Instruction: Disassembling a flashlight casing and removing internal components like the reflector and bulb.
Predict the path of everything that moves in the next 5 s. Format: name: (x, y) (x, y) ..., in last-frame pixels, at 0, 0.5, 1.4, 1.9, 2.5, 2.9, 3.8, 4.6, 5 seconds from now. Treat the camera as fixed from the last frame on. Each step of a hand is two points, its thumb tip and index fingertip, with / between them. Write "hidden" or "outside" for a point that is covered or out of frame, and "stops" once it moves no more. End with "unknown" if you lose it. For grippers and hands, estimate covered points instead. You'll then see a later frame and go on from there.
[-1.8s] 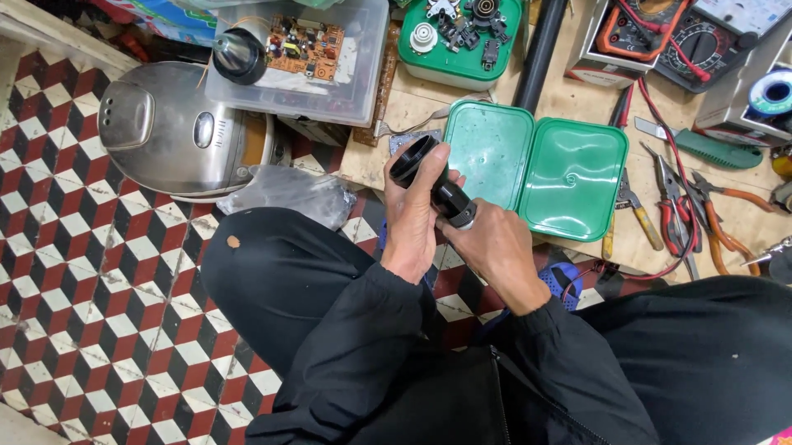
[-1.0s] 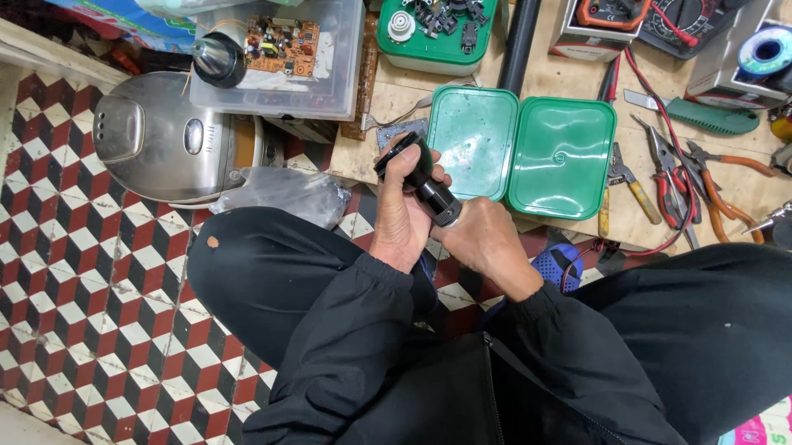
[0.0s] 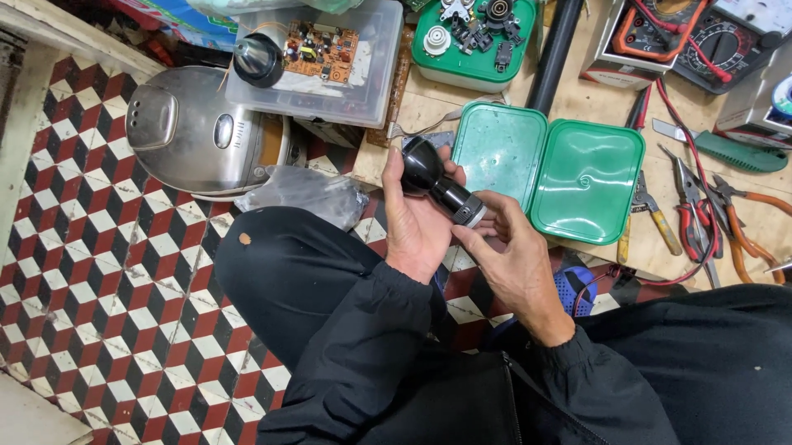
left hand: (391, 152)/(424, 154) (394, 155)/(428, 152) (448, 168)/(453, 156) (466, 173)/(448, 146) (484, 174)/(452, 144) (450, 161)/(442, 150) (428, 159)/(444, 163) (422, 160)/(441, 163) (426, 163)/(439, 158)
right hand: (454, 231)/(477, 192) (453, 231)/(476, 198) (461, 234)/(476, 234) (456, 233)/(482, 237) (462, 225)/(483, 233) (460, 227)/(485, 213) (461, 241)/(480, 207) stops

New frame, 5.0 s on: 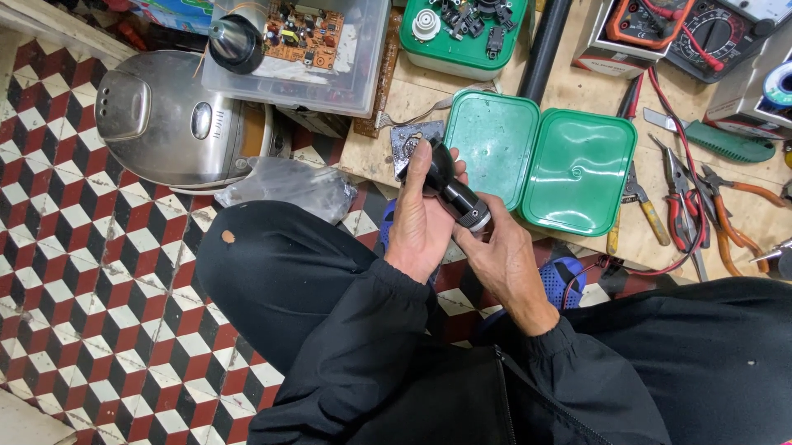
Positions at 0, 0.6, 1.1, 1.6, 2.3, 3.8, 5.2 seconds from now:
left hand: (419, 153)/(432, 148) (402, 148)/(426, 146) (394, 151)/(446, 168) (421, 169)/(470, 189) (413, 167)/(463, 186) (399, 164)/(417, 153) (404, 167)/(411, 149)
right hand: (452, 232)/(468, 197) (452, 231)/(468, 199) (455, 218)/(480, 178) (453, 217)/(480, 176) (456, 215)/(483, 175) (473, 208)/(499, 170) (472, 205)/(493, 175)

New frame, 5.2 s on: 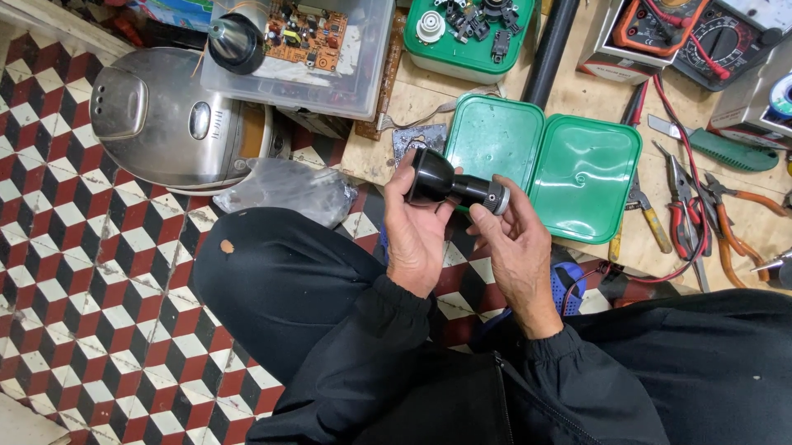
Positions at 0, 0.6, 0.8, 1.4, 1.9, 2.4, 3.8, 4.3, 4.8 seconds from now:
left hand: (407, 168)/(413, 149) (405, 175)/(413, 147) (405, 177)/(413, 149) (417, 173)/(419, 149) (413, 161)/(425, 165) (406, 162)/(439, 176) (534, 307)/(522, 219) (540, 282)/(511, 213) (537, 336)/(538, 238)
right hand: (475, 208)/(497, 177) (475, 210)/(502, 173) (473, 210)/(503, 173) (479, 209)/(505, 178) (481, 208)/(506, 186) (468, 218)/(502, 189) (464, 279)/(465, 237) (455, 268)/(458, 229) (489, 254)/(492, 227)

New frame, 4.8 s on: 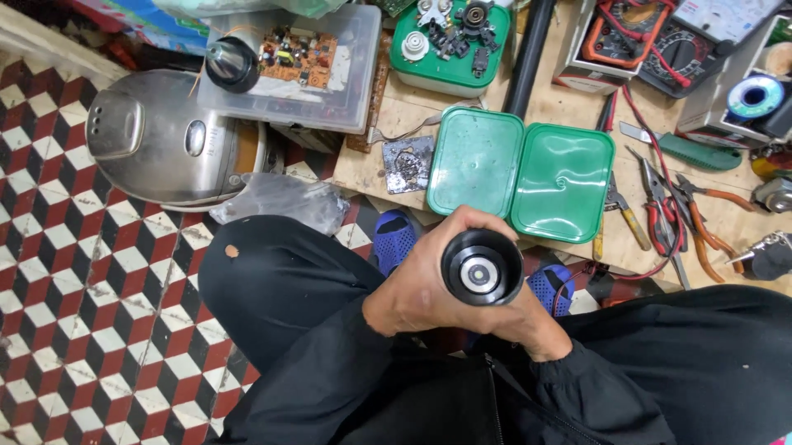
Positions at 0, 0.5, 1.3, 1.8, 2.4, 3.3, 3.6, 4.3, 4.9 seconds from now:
left hand: (522, 323)/(516, 233) (521, 297)/(520, 219) (527, 291)/(504, 200) (524, 296)/(507, 203) (522, 296)/(508, 204) (473, 227)/(438, 172) (471, 225)/(451, 178) (450, 207)/(473, 191) (464, 221)/(474, 193)
right hand: (477, 264)/(479, 238) (477, 262)/(480, 237) (477, 261)/(482, 235) (478, 270)/(484, 244) (459, 257)/(470, 220) (485, 226)/(519, 184) (480, 226)/(519, 181) (448, 245)/(482, 187) (457, 247)/(486, 196)

